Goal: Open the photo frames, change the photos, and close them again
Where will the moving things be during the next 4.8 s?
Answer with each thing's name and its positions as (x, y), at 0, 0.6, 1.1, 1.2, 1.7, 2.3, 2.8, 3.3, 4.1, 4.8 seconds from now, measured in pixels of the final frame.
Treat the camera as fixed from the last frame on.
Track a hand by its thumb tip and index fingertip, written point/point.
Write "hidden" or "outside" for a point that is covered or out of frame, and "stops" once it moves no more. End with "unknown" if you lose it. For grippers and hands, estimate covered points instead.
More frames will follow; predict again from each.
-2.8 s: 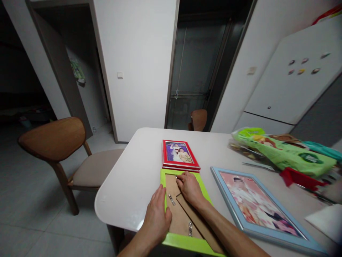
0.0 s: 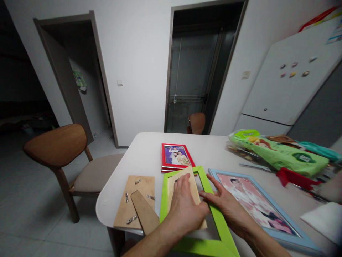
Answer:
brown backing board with stand: (137, 201) (137, 201) (137, 201) (137, 201) (137, 201) (137, 201) (137, 201) (137, 201) (178, 204) (187, 202)
blue photo of woman with beige paper back: (185, 196) (162, 204) (162, 204) (161, 203) (178, 195) (193, 207) (189, 206) (184, 204) (194, 189) hidden
left hand: (203, 201)/(189, 173) (143, 202)/(143, 181) (154, 223)/(156, 194) (162, 239)/(168, 206) (168, 197)/(166, 184) (185, 239)/(183, 210) (186, 237)/(184, 212) (175, 223)/(175, 200) (173, 242)/(170, 209) outside/(184, 218)
right hand: (202, 191)/(206, 175) (208, 199)/(208, 190) (181, 197)/(179, 189) (171, 195)/(168, 188) (192, 191)/(185, 186) (202, 191)/(192, 188) (198, 191)/(200, 196) (184, 195)/(182, 189) (195, 222)/(185, 204) (204, 202)/(199, 198)

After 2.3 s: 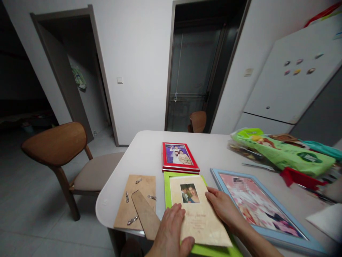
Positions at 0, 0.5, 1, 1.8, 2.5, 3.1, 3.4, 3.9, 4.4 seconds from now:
brown backing board with stand: (138, 201) (138, 201) (138, 201) (181, 206) (190, 203) stops
blue photo of woman with beige paper back: (196, 208) (191, 207) (186, 205) (197, 190) hidden hidden hidden hidden hidden
left hand: (188, 242)/(185, 212) (188, 240)/(186, 213) (177, 225)/(177, 201) (176, 245)/(171, 210) outside/(186, 219) outside/(186, 228) outside/(186, 230) outside/(185, 231) outside/(186, 230)
right hand: (205, 192)/(194, 189) (201, 192)/(202, 197) (186, 196)/(184, 189) (198, 224)/(187, 205) (206, 203)/(202, 199) (206, 197)/(201, 198) (206, 204)/(200, 204) (200, 237)/(189, 231) (179, 204)/(171, 206)

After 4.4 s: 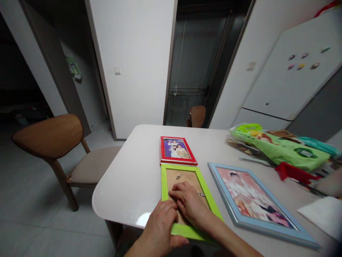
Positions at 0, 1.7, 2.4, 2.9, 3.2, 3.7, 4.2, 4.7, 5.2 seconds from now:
lime green photo frame: (186, 198) (226, 186) (248, 188) (252, 195) stops
brown backing board with stand: (185, 196) (219, 181) hidden hidden hidden hidden hidden hidden hidden
blue photo of woman with beige paper back: hidden hidden (248, 188) (252, 194) stops
larger red photo frame: (177, 149) (177, 149) (177, 149) (177, 148) (179, 162) (206, 193) (182, 203) (184, 204) (181, 203)
tan backing board with stand: hidden hidden hidden hidden hidden (207, 197) (183, 202) (184, 202) (181, 202)
purple family photo with beige paper back: (177, 149) (177, 149) (177, 149) (178, 146) (179, 160) hidden hidden hidden hidden
left hand: (192, 248)/(182, 222) (234, 232)/(216, 211) (252, 215)/(239, 192) (174, 173)/(174, 171) (173, 172)/(172, 169) (211, 238)/(216, 211) (212, 240)/(218, 237) (171, 208)/(169, 187) (161, 202)/(162, 183)
right hand: (175, 198)/(168, 199) (225, 193)/(213, 184) (273, 182)/(271, 177) (177, 165)/(176, 156) (175, 177)/(173, 170) (235, 186)/(226, 170) (205, 205)/(199, 189) (198, 196)/(193, 194) (181, 223)/(176, 217)

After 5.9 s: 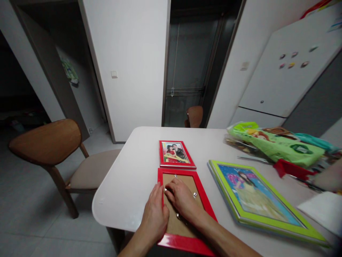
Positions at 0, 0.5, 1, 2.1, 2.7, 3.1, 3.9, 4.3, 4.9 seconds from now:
larger red photo frame: (182, 205) (183, 204) (184, 205) (192, 206) stops
tan backing board with stand: (182, 204) (182, 204) (184, 204) (136, 201) (133, 200) stops
purple family photo with beige paper back: hidden hidden hidden (192, 206) (166, 195) (159, 200) (158, 199) (171, 192) (192, 203)
left hand: (163, 205)/(163, 185) (164, 205)/(164, 185) (165, 204)/(162, 185) (129, 190)/(127, 177) (167, 184)/(160, 162) (141, 198)/(137, 178) (164, 232)/(166, 198) (164, 192)/(160, 177) (179, 228)/(176, 200)
right hand: (168, 187)/(168, 191) (178, 182)/(176, 176) (193, 212)/(184, 192) (208, 193)/(205, 176) (205, 188)/(205, 174) (206, 193)/(203, 182) (167, 190)/(163, 182) (182, 186)/(177, 178) (203, 191)/(193, 180)

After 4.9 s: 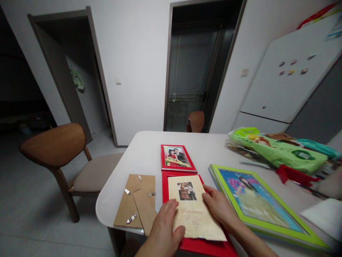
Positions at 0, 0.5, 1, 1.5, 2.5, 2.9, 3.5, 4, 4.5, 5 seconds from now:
larger red photo frame: (191, 207) (191, 207) (191, 207) (191, 207) (183, 202) (183, 202) (182, 203) (182, 203) (181, 204) (203, 185)
tan backing board with stand: (137, 200) (137, 200) (134, 201) (186, 205) (183, 200) (183, 201) (181, 201) (180, 200) (181, 201) (202, 177)
purple family photo with beige paper back: (192, 206) (191, 205) (257, 193) stops
left hand: (179, 230)/(177, 202) (179, 224)/(182, 204) (126, 226)/(131, 204) (191, 245)/(187, 211) (191, 255)/(179, 214) (187, 255)/(179, 215) (188, 256)/(179, 220) outside/(178, 228) (188, 248)/(180, 225) (214, 224)/(194, 195)
right hand: (203, 194)/(194, 184) (195, 193)/(196, 189) (145, 223)/(141, 201) (213, 232)/(201, 209) (198, 200)/(192, 196) (194, 216)/(185, 204) (176, 202)/(169, 198) (174, 188)/(169, 186) (177, 172)/(178, 177) (207, 192)/(192, 192)

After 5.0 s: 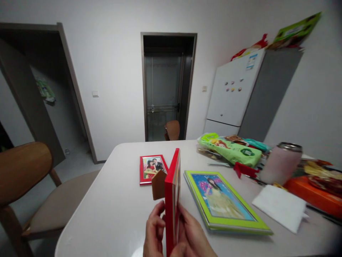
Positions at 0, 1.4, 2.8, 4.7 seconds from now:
larger red photo frame: (173, 196) (221, 194) (221, 194) hidden
smaller red frame with couple photo: (154, 168) (157, 209) (152, 211) (154, 204)
left hand: (178, 238)/(162, 210) (164, 249)/(163, 227) (135, 241)/(133, 216) unknown
right hand: (176, 203)/(164, 205) (180, 214)/(178, 199) (154, 232)/(146, 231) (145, 205)/(145, 199)

